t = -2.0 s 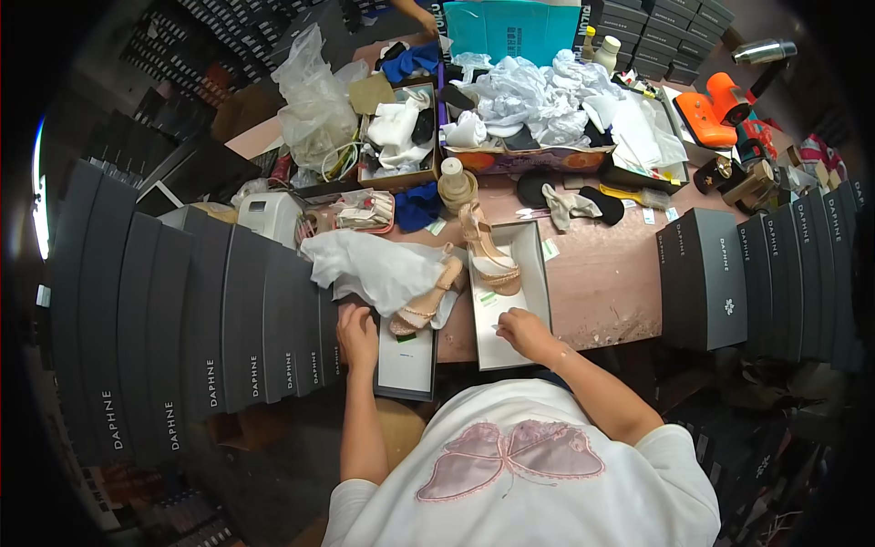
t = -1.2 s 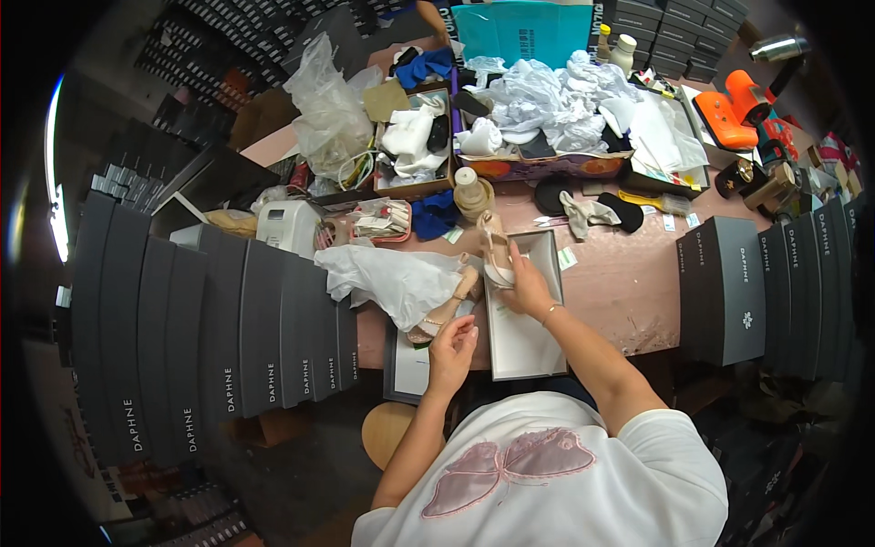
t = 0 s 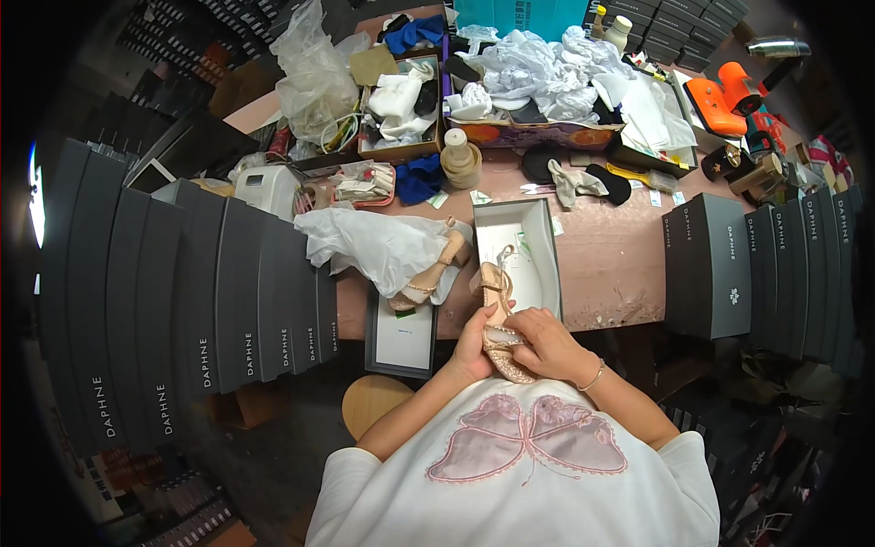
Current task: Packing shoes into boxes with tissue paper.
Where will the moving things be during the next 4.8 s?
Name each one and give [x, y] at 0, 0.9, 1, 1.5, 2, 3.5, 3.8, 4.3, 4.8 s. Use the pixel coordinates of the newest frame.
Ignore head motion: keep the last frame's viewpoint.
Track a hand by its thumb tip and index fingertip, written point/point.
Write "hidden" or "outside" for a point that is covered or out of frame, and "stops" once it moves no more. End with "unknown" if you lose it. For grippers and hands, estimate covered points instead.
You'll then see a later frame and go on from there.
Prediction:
right hand: [518, 350]/[509, 328] [515, 358]/[517, 325] [523, 357]/[524, 327] [531, 352]/[534, 328] [532, 351]/[528, 333] [517, 370]/[515, 345] [529, 356]/[532, 323] [532, 351]/[527, 329] [530, 346]/[523, 322]

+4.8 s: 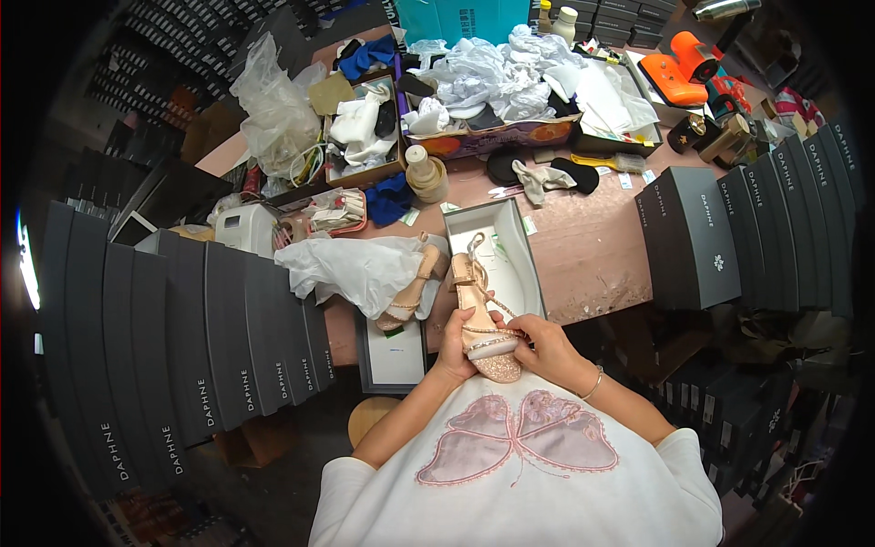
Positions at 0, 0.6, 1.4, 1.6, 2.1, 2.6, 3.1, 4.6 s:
rose-gold heeled sandal: [480, 320] [460, 354] [474, 260] [499, 265] [496, 265] [514, 279] [537, 273] [590, 258]
rose-gold heeled sandal: [414, 290] [414, 290] [414, 290] [409, 284] [415, 335] [459, 301] [478, 286] [530, 279]
left hand: [469, 308]/[490, 293] [444, 303]/[487, 325] [425, 277]/[437, 275] [415, 271]/[425, 273] [415, 346]/[430, 325] [473, 312]/[484, 316] [476, 292]/[499, 299] [493, 322]/[499, 308]
right hand: [517, 346]/[507, 324] [498, 332]/[459, 293] [501, 309]/[507, 259] [525, 314]/[536, 267] [532, 279]/[492, 282] [549, 302]/[502, 310] [556, 308]/[532, 292] [550, 318]/[540, 291]

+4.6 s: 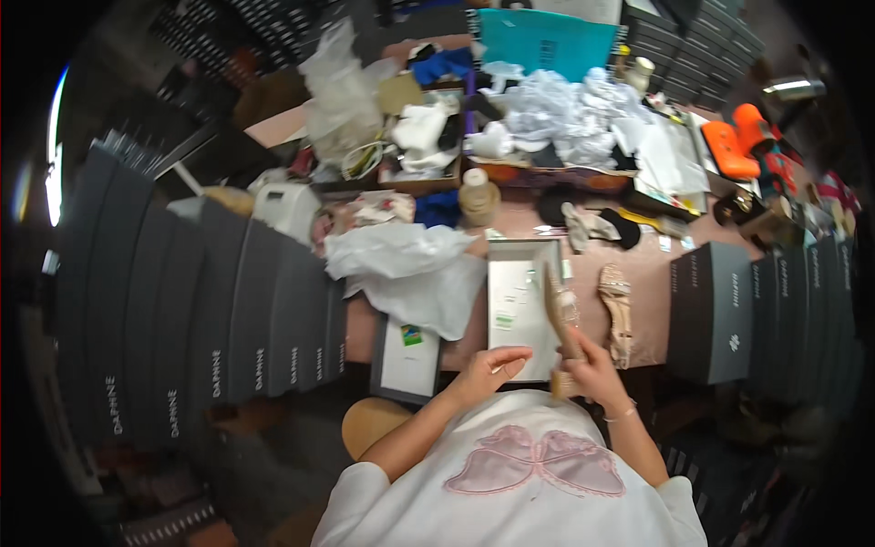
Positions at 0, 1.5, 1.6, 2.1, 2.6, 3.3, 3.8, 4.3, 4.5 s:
rose-gold heeled sandal: [559, 325] [477, 296] [483, 293] [530, 406] [571, 458] hidden hidden hidden hidden
white tissue shoe bag: [414, 278] [462, 301] [465, 304] [469, 306] [501, 348] [529, 364] [534, 348] [457, 312] [454, 291]
left hand: [514, 358]/[522, 345] [458, 371]/[428, 344] [438, 357]/[432, 343] [473, 309]/[475, 301] [459, 389]/[464, 377] [530, 439]/[555, 428] [546, 453]/[570, 445] [430, 331]/[439, 313] [482, 344]/[466, 329]
right hand: [568, 364]/[564, 336] [497, 304]/[489, 288] [508, 296]/[495, 286] [585, 416]/[545, 395] [564, 432]/[553, 409] [559, 363]/[534, 353] [547, 334]/[533, 312] [503, 343]/[494, 333] [545, 332]/[507, 323]

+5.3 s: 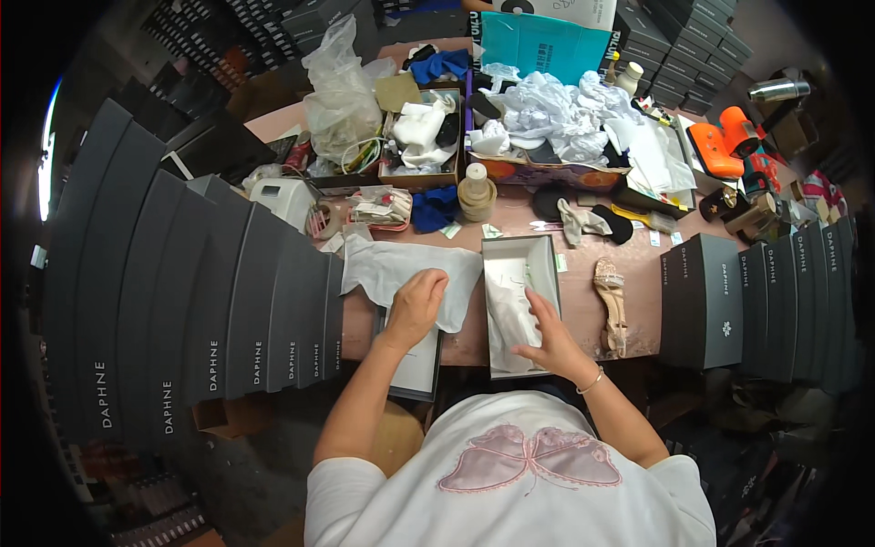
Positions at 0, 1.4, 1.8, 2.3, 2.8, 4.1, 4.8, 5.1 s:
rose-gold heeled sandal: [611, 304] [611, 304] [610, 293] [627, 366] [561, 375] [560, 366] hidden hidden
white tissue shoe bag: [513, 315] [530, 358] stops
white tissue shoe bag: [410, 278] [522, 287] [532, 267] [540, 254] [551, 260] [534, 273] [590, 330] [482, 319]
left hand: [445, 291]/[446, 280] [496, 351]/[470, 302] [489, 327]/[495, 315] [522, 324]/[517, 320] [534, 313]/[534, 309] [533, 337]/[542, 323] [544, 389]/[538, 348] [456, 340]/[432, 289]
right hand: [514, 347]/[525, 292] [571, 246]/[567, 244] [598, 324]/[616, 293] [641, 393]/[619, 353] [564, 404]/[556, 361] [573, 350]/[541, 336] [573, 307]/[568, 287] [498, 391]/[485, 363]

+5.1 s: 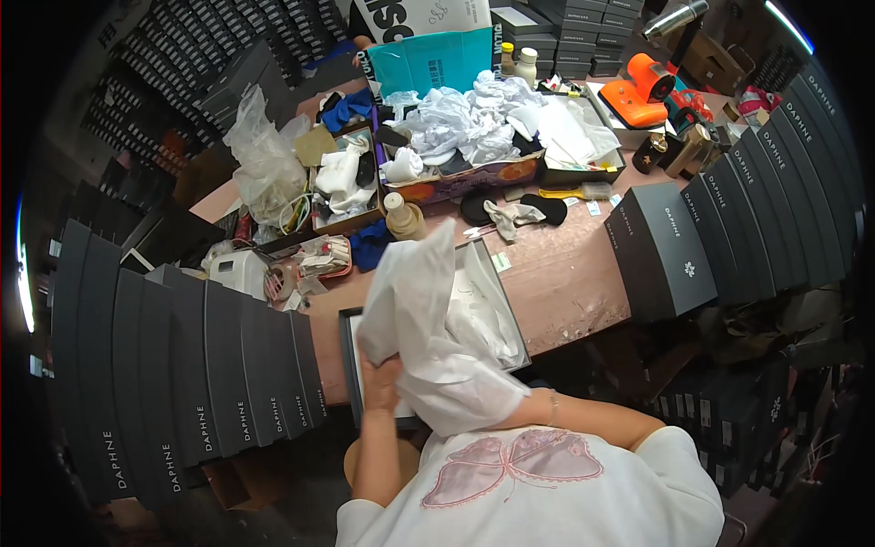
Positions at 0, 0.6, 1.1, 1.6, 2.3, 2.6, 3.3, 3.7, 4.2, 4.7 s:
white tissue shoe bag: [427, 335] [558, 335] [475, 301] [461, 301] hidden hidden hidden hidden hidden hidden
gray shoebox base with white interior: [481, 309] [481, 309] [481, 309] [481, 309] [481, 309] [481, 309] [473, 317] [640, 264] hidden hidden
gray DAPHNE shoebox lid: [358, 364] [358, 364] [358, 364] [379, 358] [468, 319] [471, 315] [470, 311] [650, 252] hidden hidden
gray shoebox base with white interior: hidden hidden hidden hidden hidden hidden hidden hidden [97, 379] [100, 421]
gray DAPHNE shoebox lid: hidden hidden hidden hidden hidden hidden hidden hidden [61, 361] [63, 389]
left hand: [407, 360]/[377, 319] [522, 327]/[521, 319] [476, 332]/[481, 306] [442, 333]/[433, 318] [424, 348]/[429, 334] [444, 339]/[440, 328] [433, 323]/[442, 330] [576, 328]/[578, 292] [480, 361]/[473, 337] [382, 398]/[370, 375]
right hand: [459, 397]/[442, 375] [575, 332]/[557, 323] [472, 304]/[483, 282] [475, 324]/[470, 304] [505, 325]/[505, 297] [492, 306]/[501, 297] [484, 298]/[487, 291] [678, 257]/[679, 232] [346, 320]/[248, 300] [124, 450]/[115, 460]

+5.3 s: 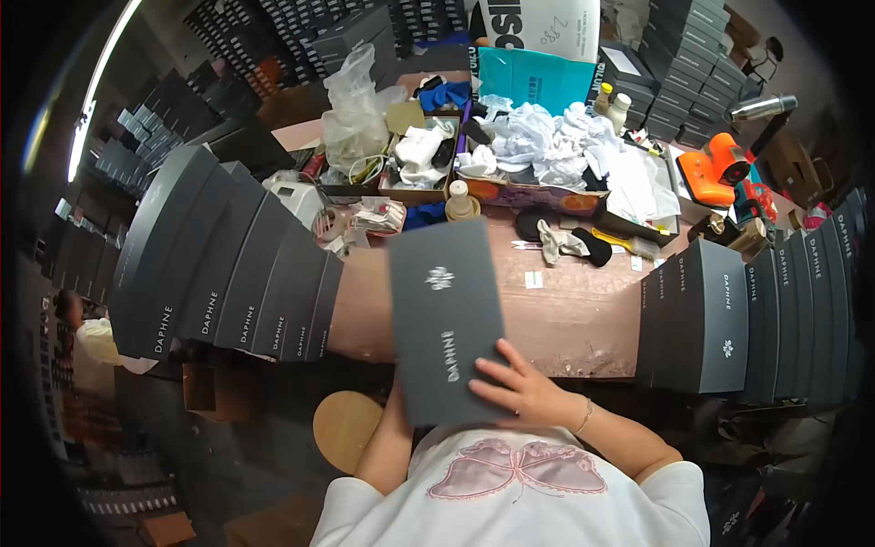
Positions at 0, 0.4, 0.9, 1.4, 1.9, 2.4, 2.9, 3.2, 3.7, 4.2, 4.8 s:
gray shoebox base with white interior: [214, 272] [325, 281] [483, 290] stops
gray DAPHNE shoebox lid: [448, 323] [499, 315] [400, 324] stops
white tissue shoe bag: hidden hidden [493, 304] [522, 309] [470, 314] [470, 314] [475, 304] [485, 310] [407, 241] [412, 291] [412, 291]
rose-gold heeled sandal: hidden hidden hidden hidden hidden hidden hidden hidden [499, 345] [479, 324] [480, 361]
left hand: [424, 335]/[442, 331] [464, 316]/[475, 319] [395, 312]/[384, 294] [492, 336]/[496, 329] [453, 289]/[482, 291] [434, 289]/[467, 289] [432, 295]/[457, 286] [425, 269]/[443, 264] [316, 183]/[335, 183] [463, 314]/[494, 324] [477, 342]/[496, 350]
right hand: [498, 419]/[476, 381] [536, 319]/[533, 328] [478, 346]/[483, 318] [534, 308]/[536, 291] [505, 326]/[511, 295] [504, 357]/[496, 339] [466, 366]/[472, 335] [481, 373]/[483, 343] [513, 382]/[516, 353] [476, 370]/[485, 336] [470, 383]/[476, 363]

